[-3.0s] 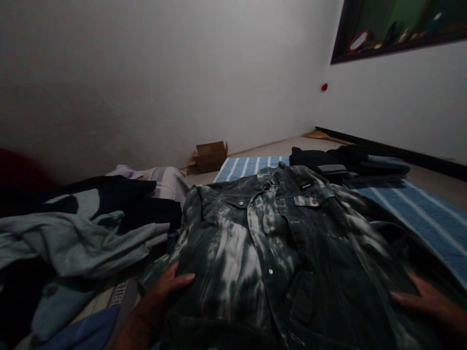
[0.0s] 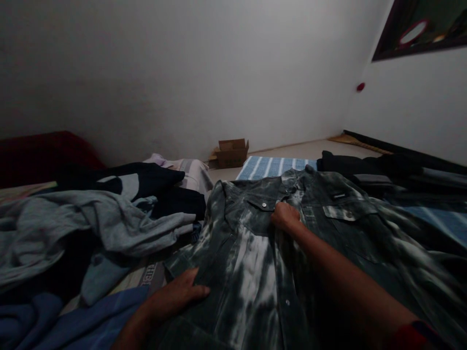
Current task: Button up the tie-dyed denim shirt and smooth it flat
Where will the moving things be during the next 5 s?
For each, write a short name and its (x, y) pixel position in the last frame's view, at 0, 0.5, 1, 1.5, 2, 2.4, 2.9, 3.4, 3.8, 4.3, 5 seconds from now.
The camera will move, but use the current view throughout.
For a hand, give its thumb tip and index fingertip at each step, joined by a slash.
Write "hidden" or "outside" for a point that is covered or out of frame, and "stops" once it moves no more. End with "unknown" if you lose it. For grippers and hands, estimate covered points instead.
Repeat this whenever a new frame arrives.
tie-dyed denim shirt: (296, 255) (308, 260) (320, 265) (319, 263) (322, 264) (321, 263) (320, 263) (323, 263) stops

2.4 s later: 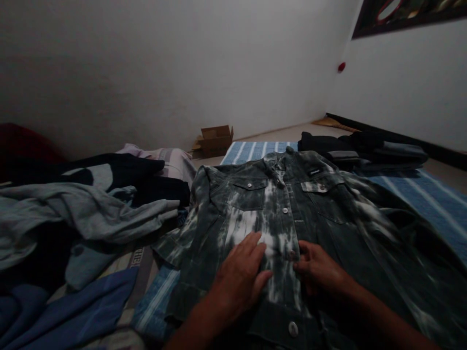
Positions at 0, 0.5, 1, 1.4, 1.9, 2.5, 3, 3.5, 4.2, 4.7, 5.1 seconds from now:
left hand: (265, 275)/(264, 250) (281, 291)/(273, 252) (289, 287)/(285, 252) (290, 289)/(287, 256) (290, 288)/(286, 258) (294, 309)/(295, 309) (291, 336)/(287, 331) (286, 342)/(288, 339) (291, 336)/(288, 337) (303, 330)/(299, 334) (295, 320)/(295, 323)
right hand: (293, 268)/(283, 253) (291, 269)/(285, 263) (305, 253)/(302, 247) (308, 247)/(300, 236) (300, 240)/(292, 230) (313, 286)/(312, 295) (325, 323)/(321, 335) (318, 332)/(313, 342) (330, 338)/(327, 348) (334, 339)/(326, 347) (317, 325)/(308, 333)

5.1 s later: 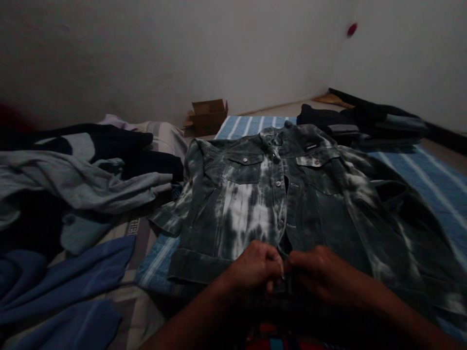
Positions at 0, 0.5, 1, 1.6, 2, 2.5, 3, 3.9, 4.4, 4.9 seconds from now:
left hand: (282, 274)/(282, 277) (281, 257)/(277, 260) (282, 257)/(276, 259) (283, 268)/(282, 257) (287, 273)/(287, 260) (286, 266)/(285, 261) (286, 269)/(285, 265) (285, 270)/(281, 265) (285, 273)/(281, 267) (290, 278)/(284, 267)
right hand: (302, 277)/(294, 283) (293, 264)/(286, 271) (292, 264)/(290, 274) (293, 261)/(284, 262) (298, 263)/(285, 261) (296, 262)/(287, 264) (299, 266)/(289, 263) (294, 265)/(300, 274) (294, 281)/(286, 267) (300, 272)/(294, 281)

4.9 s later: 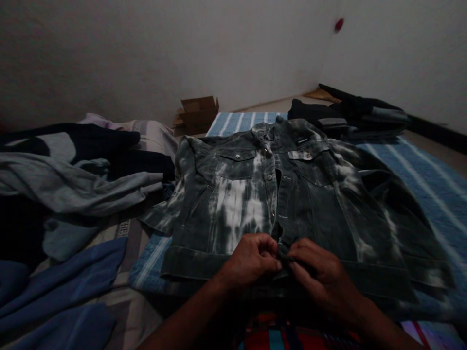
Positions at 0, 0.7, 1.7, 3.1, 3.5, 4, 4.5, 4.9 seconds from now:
left hand: (284, 268)/(279, 258) (282, 280)/(281, 240) (283, 273)/(278, 240) (283, 271)/(279, 246) (282, 274)/(285, 258) (277, 266)/(282, 271) (279, 268)/(289, 271) (280, 269)/(286, 273)
right hand: (293, 261)/(288, 270) (290, 264)/(289, 275) (299, 266)/(297, 278) (291, 276)/(287, 276) (293, 275)/(289, 277) (296, 274)/(292, 279) (290, 268)/(289, 278) (290, 266)/(287, 278)

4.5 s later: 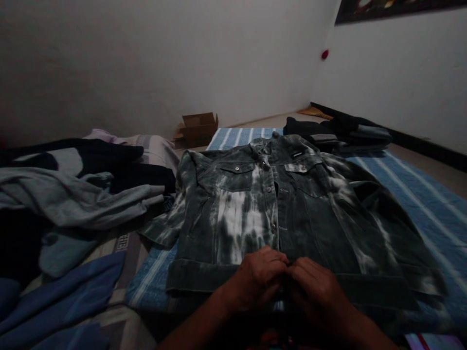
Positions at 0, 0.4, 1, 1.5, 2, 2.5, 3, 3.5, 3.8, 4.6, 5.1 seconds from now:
left hand: (280, 279)/(290, 282) (282, 280)/(287, 285) (286, 284)/(287, 287) (284, 282)/(286, 288) (284, 282)/(287, 288) (284, 280)/(290, 285) (284, 276)/(291, 282) (281, 281)/(287, 284) (281, 272)/(286, 277) (268, 263)/(272, 263) (256, 262)/(260, 264)
right hand: (292, 280)/(291, 290) (292, 278)/(289, 290) (294, 279)/(291, 293) (297, 279)/(294, 294) (296, 279)/(294, 294) (296, 279)/(292, 291) (293, 275)/(290, 287) (290, 288)/(287, 297) (286, 292)/(283, 294) (292, 283)/(288, 283) (301, 272)/(302, 279)

